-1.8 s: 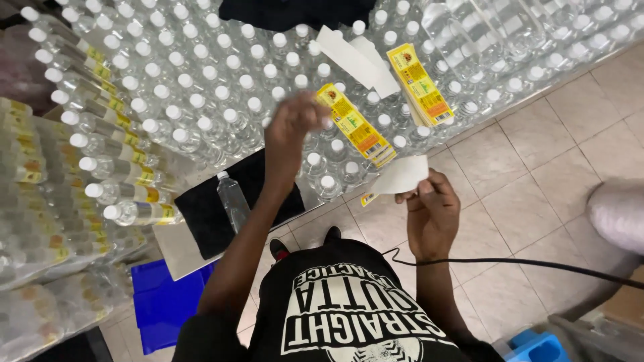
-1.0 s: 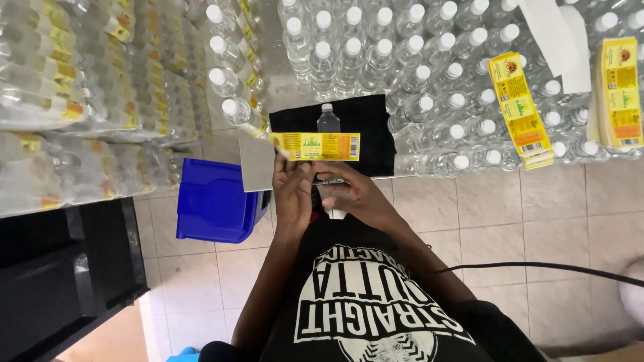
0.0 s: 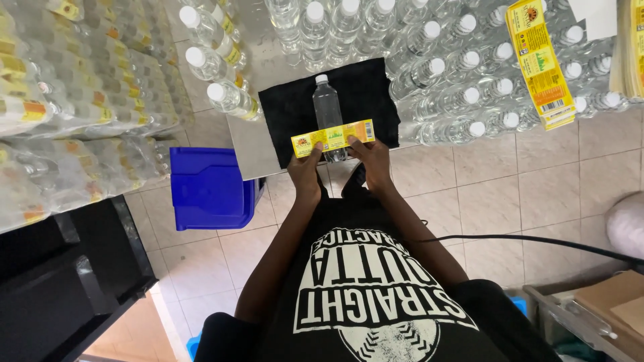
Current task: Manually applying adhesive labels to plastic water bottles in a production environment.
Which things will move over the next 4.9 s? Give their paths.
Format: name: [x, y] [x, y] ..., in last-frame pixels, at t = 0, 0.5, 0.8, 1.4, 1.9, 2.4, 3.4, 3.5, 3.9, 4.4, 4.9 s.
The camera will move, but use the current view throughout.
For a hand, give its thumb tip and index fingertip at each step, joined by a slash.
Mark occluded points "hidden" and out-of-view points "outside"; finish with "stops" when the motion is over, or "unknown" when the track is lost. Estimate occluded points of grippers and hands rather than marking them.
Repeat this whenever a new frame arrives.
clear water bottle with white cap: [327, 114] [327, 114] [327, 114] [327, 114] [331, 112] [307, 124] [352, 138] [371, 126] [349, 141] [299, 162] [245, 144]
yellow adhesive label: [333, 138] [333, 139] [332, 140] [333, 140] [341, 133] [343, 129] [317, 149] [318, 130] [310, 135] [288, 176] hidden
left hand: [323, 144]/[313, 145] [322, 144]/[305, 146] [321, 144]/[305, 147] [324, 145]/[304, 142] [316, 142]/[295, 135] [300, 106]/[276, 96] [374, 169]/[329, 116] [365, 181]/[330, 147] [330, 158]/[304, 137] [317, 178]/[298, 148] [263, 147]/[242, 132]
right hand: [346, 138]/[351, 137] [346, 139]/[352, 137] [346, 139]/[352, 138] [340, 139]/[345, 139] [337, 144]/[361, 129] [346, 158]/[393, 103] [329, 153]/[345, 117] [338, 137]/[350, 111] [316, 153]/[334, 124] [278, 187]/[281, 144] [231, 166]/[229, 129]

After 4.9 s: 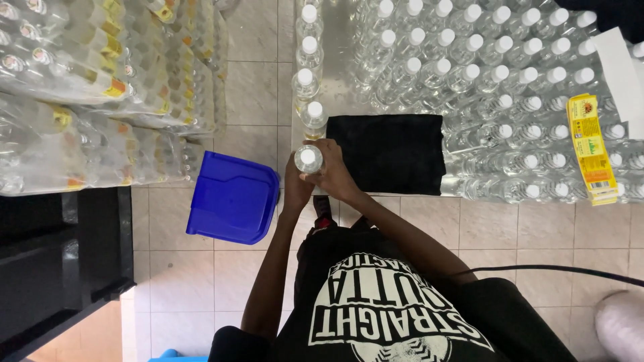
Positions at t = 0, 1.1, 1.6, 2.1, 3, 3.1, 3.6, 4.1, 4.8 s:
clear water bottle with white cap: [309, 161] [309, 163] [307, 162] [309, 152] [304, 142] stops
clear water bottle with white cap: hidden hidden hidden hidden hidden hidden outside outside [476, 184]
left hand: [319, 167]/[303, 150] [285, 84]/[294, 70] [279, 139]/[287, 120] [278, 135]/[280, 123] outside outside outside [411, 107]/[414, 75] [396, 122]/[384, 109]
right hand: [297, 176]/[304, 144] [327, 95]/[323, 80] [310, 169]/[325, 131] [318, 166]/[327, 135] [433, 183]/[429, 175] [431, 185]/[426, 179] [461, 189]/[453, 180] [600, 184]/[623, 165] [595, 181]/[599, 171]

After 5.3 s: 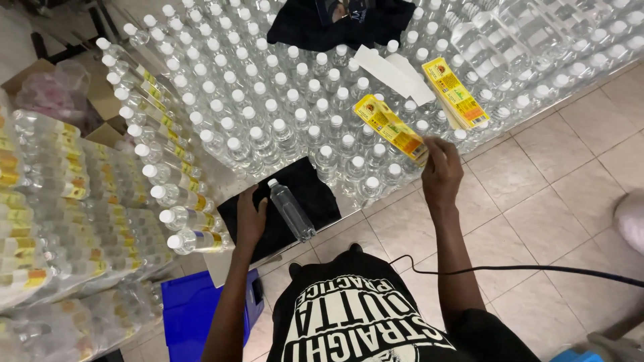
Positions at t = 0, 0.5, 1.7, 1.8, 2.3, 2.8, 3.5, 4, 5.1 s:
yellow adhesive label: [390, 127] [333, 169] [313, 213] [313, 214] [312, 210] [302, 222] [328, 200] [345, 197] [545, 191]
white backing paper strip: hidden [334, 169] [314, 212] [314, 213] [314, 209] [303, 221] [329, 200] [338, 205] [392, 88]
left hand: [263, 196]/[257, 183] [278, 177]/[293, 177] [300, 205]/[304, 198] [303, 205]/[306, 197] [287, 204]/[291, 195] [302, 216]/[284, 187] [313, 228]/[312, 191] [328, 194]/[342, 187] [378, 40]/[369, 23]
right hand: [430, 146]/[425, 139] [382, 178]/[378, 169] [308, 207]/[308, 198] [310, 206]/[309, 197] [335, 195]/[331, 198] [322, 211]/[321, 199] [339, 203]/[335, 199] [356, 202]/[348, 203] [560, 206]/[552, 203]

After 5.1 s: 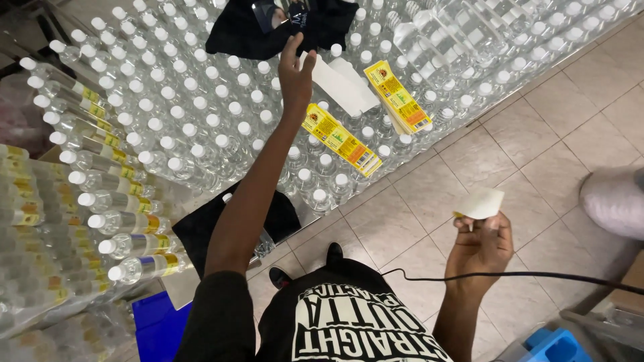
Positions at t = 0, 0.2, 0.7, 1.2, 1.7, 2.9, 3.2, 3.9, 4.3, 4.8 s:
clear water bottle with white cap: [260, 239] [260, 239] [260, 239] [260, 239] [260, 239] [260, 239] [260, 239] [260, 239] [232, 228] [208, 251]
yellow adhesive label: [479, 204] [398, 207] [214, 243] [215, 245] [242, 241] [250, 242] [251, 241] [251, 243] [242, 242] [237, 249]
left hand: [312, 52]/[302, 34] [316, 158]/[321, 152] [240, 258]/[226, 236] [202, 256]/[199, 249] [231, 249]/[238, 247] [240, 253]/[242, 256] [241, 252]/[242, 255] [245, 249]/[245, 254] [238, 251]/[239, 251] [188, 244]/[185, 234]
right hand: [493, 219]/[486, 215] [434, 209]/[428, 201] [227, 251]/[221, 230] [235, 262]/[238, 248] [256, 237]/[263, 235] [265, 234]/[271, 235] [267, 234]/[272, 235] [259, 237]/[268, 238] [237, 247]/[261, 231] [241, 278]/[251, 225]

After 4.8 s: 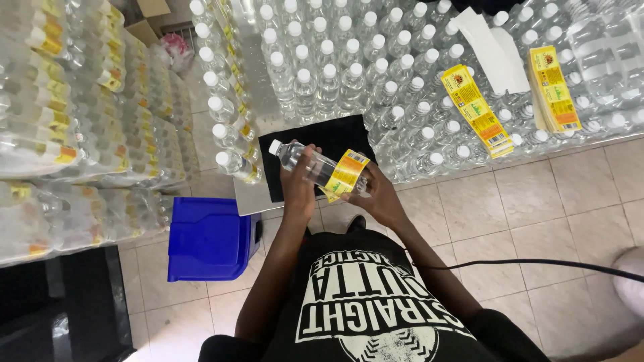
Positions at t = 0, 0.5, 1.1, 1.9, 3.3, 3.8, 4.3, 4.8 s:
clear water bottle with white cap: [314, 166] [329, 163] [351, 176] [352, 187] [242, 187] stops
yellow adhesive label: [345, 174] [353, 186] [313, 173] [325, 191] [254, 189] stops
left hand: [309, 150]/[294, 142] [344, 155]/[320, 140] [379, 183]/[356, 152] [339, 198]/[324, 172] [294, 203]/[258, 199] [262, 4]/outside outside unknown
right hand: [340, 202]/[360, 158] [329, 191]/[348, 148] [333, 192]/[357, 160] [316, 201]/[332, 168] [342, 190]/[342, 177] [347, 196]/[344, 173] [335, 183]/[338, 159] [334, 175]/[337, 153]

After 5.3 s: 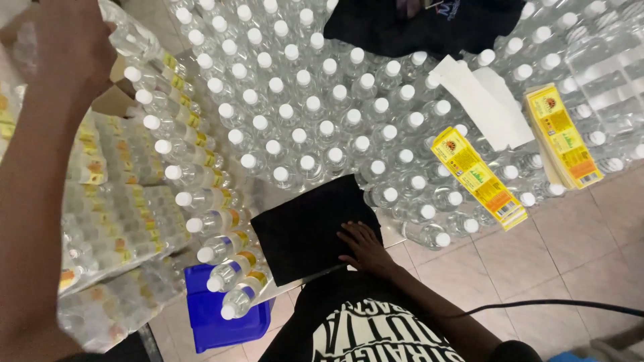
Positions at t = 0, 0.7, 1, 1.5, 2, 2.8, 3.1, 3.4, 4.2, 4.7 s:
clear water bottle with white cap: [131, 38] [373, 313] [348, 259] [340, 278] outside stops
left hand: [103, 29]/[95, 14] [332, 239]/[322, 205] [326, 236]/[309, 219] [314, 255]/[313, 234] [316, 252]/[328, 268] [343, 269]/[373, 239] [381, 306]/[415, 253] [438, 354]/[442, 272] [361, 264]/[363, 241] [354, 266]/[360, 251]
right hand: [339, 256]/[338, 232] [344, 286]/[340, 259] [333, 247]/[346, 232] [335, 248]/[354, 224] [499, 228]/[494, 200] [401, 316]/[387, 273] outside/[382, 288] [461, 270]/[409, 226] [432, 162]/[445, 144] [438, 155]/[448, 142]

